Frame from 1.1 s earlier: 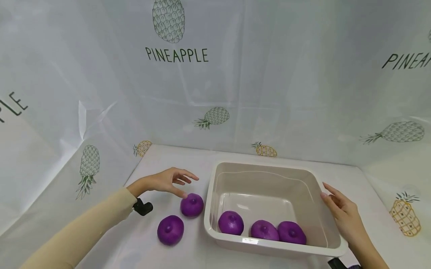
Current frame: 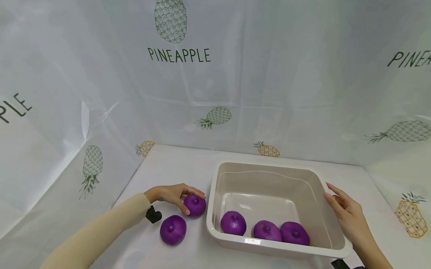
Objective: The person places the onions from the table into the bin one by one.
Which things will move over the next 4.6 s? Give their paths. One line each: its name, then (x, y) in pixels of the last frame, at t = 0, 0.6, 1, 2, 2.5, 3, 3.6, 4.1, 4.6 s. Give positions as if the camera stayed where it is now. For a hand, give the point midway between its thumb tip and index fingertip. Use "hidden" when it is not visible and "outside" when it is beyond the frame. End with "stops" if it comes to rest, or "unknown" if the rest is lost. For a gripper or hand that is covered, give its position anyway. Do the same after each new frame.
purple onion: (195, 205) (193, 206) (187, 200) (177, 183) (194, 180) (228, 170) (265, 181) (282, 194) (286, 195)
left hand: (197, 209) (196, 210) (189, 203) (178, 185) (197, 180) (232, 171) (273, 182) (293, 197) (297, 198)

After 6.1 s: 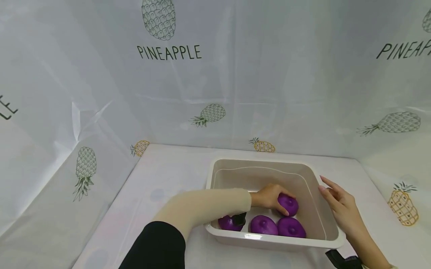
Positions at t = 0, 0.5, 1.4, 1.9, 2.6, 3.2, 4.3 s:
left hand: (297, 210) (295, 209) (299, 185) (271, 160) (205, 154) (168, 183) (166, 225)

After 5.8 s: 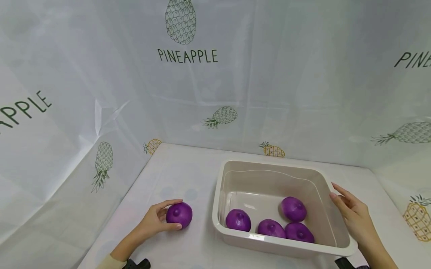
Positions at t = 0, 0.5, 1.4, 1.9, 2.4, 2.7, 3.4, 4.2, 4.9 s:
purple onion: (179, 215) (180, 200) (217, 175) (243, 171) (264, 173) (270, 176) (274, 190) (272, 200) (271, 206)
left hand: (180, 216) (182, 200) (221, 173) (250, 169) (272, 173) (279, 175) (282, 193) (280, 206) (279, 208)

